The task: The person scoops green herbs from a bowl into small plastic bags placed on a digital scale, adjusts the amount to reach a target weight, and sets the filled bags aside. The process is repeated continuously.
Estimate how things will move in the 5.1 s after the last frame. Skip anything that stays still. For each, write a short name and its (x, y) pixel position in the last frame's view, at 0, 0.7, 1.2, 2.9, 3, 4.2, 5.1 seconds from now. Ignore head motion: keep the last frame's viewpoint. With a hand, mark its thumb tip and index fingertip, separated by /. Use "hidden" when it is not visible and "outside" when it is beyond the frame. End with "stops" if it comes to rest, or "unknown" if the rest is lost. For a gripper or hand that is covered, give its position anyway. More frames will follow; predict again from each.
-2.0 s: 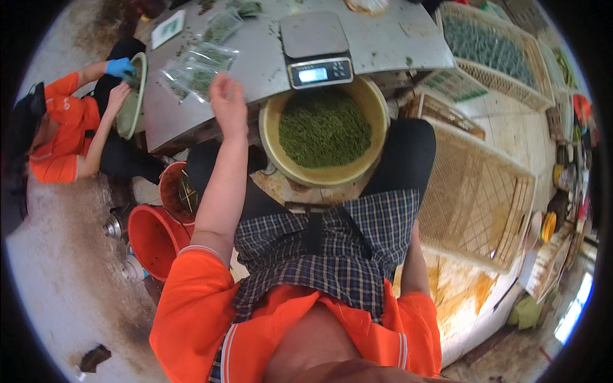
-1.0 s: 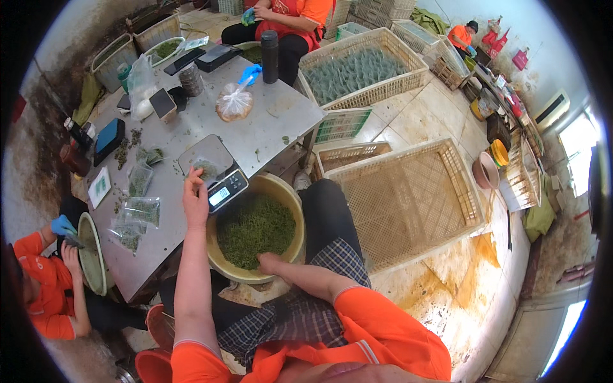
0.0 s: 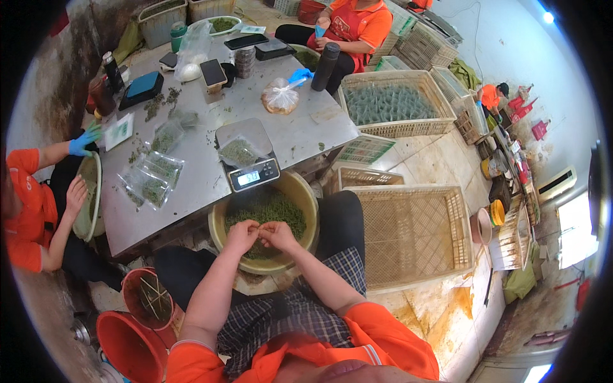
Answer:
left hand: (256, 229)/(256, 224) (247, 215)/(246, 209) (241, 213)/(242, 206) stops
right hand: (259, 232)/(258, 231) (278, 232)/(274, 229) (276, 230)/(277, 215) (252, 170)/(256, 165) (253, 169)/(256, 165) stops

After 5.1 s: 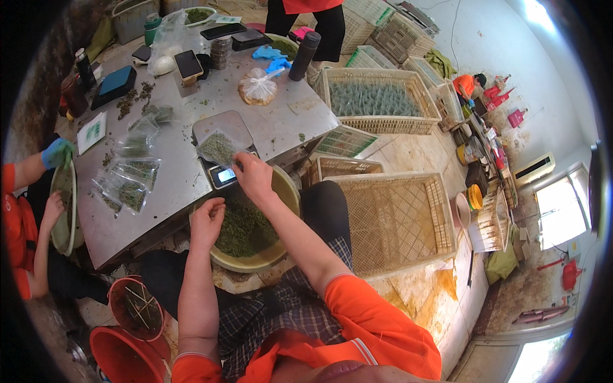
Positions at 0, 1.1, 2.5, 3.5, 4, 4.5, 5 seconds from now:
left hand: (222, 208)/(222, 200) (230, 162)/(232, 151) (233, 167)/(232, 151) (179, 165)/(178, 152) (179, 165)/(178, 154) (181, 163)/(180, 154) (186, 165)/(188, 158)
right hand: (235, 166)/(237, 159) (241, 159)/(241, 154) (254, 175)/(258, 174) (257, 212)/(260, 211) (260, 197)/(260, 191) (238, 173)/(239, 162) (247, 163)/(247, 161)

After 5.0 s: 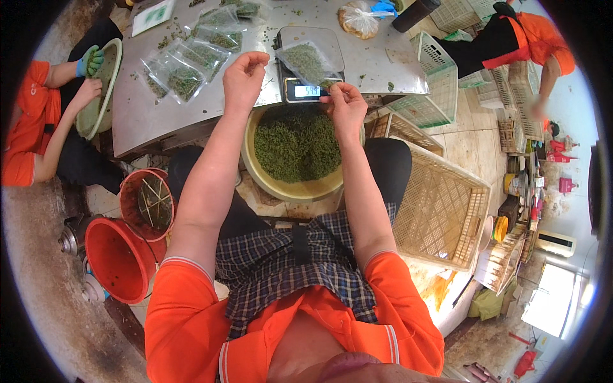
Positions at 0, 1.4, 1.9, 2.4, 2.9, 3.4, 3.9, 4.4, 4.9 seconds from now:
small sprig of green herbs: hidden hidden hidden hidden (312, 145) (319, 134) (324, 87) (313, 130) (313, 138)
left hand: (261, 66)/(266, 59) (321, 82)/(326, 70) (322, 83)/(326, 75) (314, 84)/(324, 72) (308, 146)/(309, 139) (304, 136)/(306, 129) (299, 127)/(301, 118) (304, 137)/(309, 119) (304, 142)/(305, 135)
right hand: (330, 88)/(331, 85) (327, 81)/(332, 79) (330, 85)/(332, 80) (334, 126)/(333, 121) (317, 148)/(316, 143) (325, 137)/(326, 132) (321, 95)/(327, 87) (319, 138)/(322, 135) (317, 143)/(320, 139)

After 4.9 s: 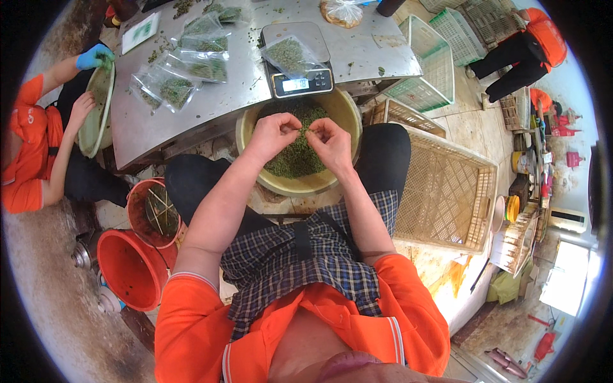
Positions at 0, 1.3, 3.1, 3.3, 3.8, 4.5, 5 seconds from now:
clear plastic bag of green herbs: (287, 56) (287, 56) (307, 123) (308, 134) (393, 148) hidden hidden
clear plastic bag of green herbs: (207, 69) (207, 69) (207, 69) (207, 69) (207, 69) (207, 69) (231, 40)
left hand: (296, 135)/(297, 127) (293, 121)/(284, 118) (307, 140)/(308, 120) (307, 141)/(310, 125) (297, 144)/(303, 114) (258, 90)/(251, 81) (219, 42)/(218, 40)
right hand: (309, 133)/(312, 130) (316, 88)/(318, 78) (311, 152)/(304, 135) (320, 162)/(318, 141) (406, 166)/(410, 161) (388, 201)/(391, 198) (354, 151)/(349, 143)

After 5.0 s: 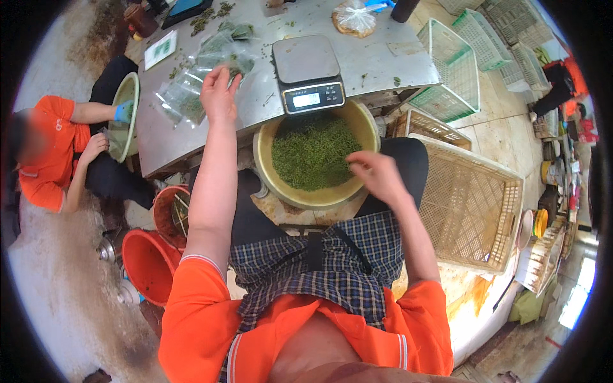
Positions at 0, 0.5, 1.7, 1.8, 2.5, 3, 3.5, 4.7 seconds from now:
clear plastic bag of green herbs: (235, 66) (297, 65) (297, 69) stops
small sprig of green herbs: hidden hidden hidden hidden (316, 88) (307, 146) (309, 150) (321, 127)
left hand: (224, 69)/(224, 67) (278, 95)/(289, 82) (303, 144)/(307, 134) (305, 140)/(309, 133) (299, 125)/(313, 132) (303, 130)/(317, 139) (309, 134)/(318, 139) (311, 134)/(314, 125)
right hand: (356, 166)/(351, 159) (303, 190)/(314, 183) (312, 98)/(315, 85) (315, 102)/(321, 98) (311, 98)/(315, 83) (311, 145)/(312, 140) (315, 152)/(316, 143) (332, 137)/(334, 133)

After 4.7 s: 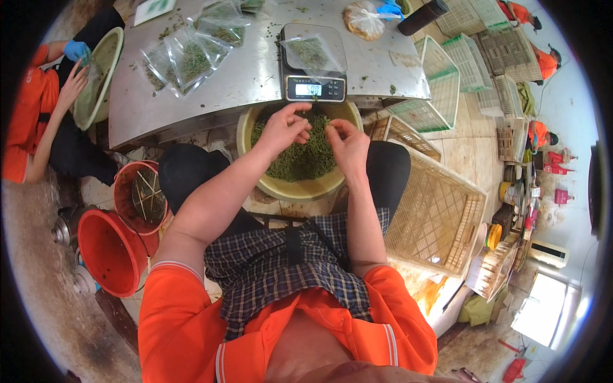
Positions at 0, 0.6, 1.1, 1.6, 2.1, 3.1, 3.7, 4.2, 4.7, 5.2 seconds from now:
clear plastic bag of green herbs: (309, 54) (309, 54) (309, 54) (309, 54) (309, 54) (309, 54) (309, 54) (309, 54) (293, 101) (364, 162)
left hand: (307, 122)/(310, 113) (307, 121)/(315, 123) (299, 122)/(305, 117) (289, 109)/(293, 105) (289, 109)/(295, 106) (283, 102)/(289, 99) (291, 99)/(296, 97) (275, 83)/(277, 75) (305, 115)/(300, 88) (347, 178)/(361, 141)
right hand: (329, 129)/(331, 125) (323, 127)/(320, 125) (346, 109)/(345, 100) (297, 180)/(301, 180) (322, 128)/(321, 127) (303, 159)/(303, 156) (343, 88)/(346, 87) (330, 106)/(334, 95) (308, 105)/(307, 97) (378, 170)/(383, 163)

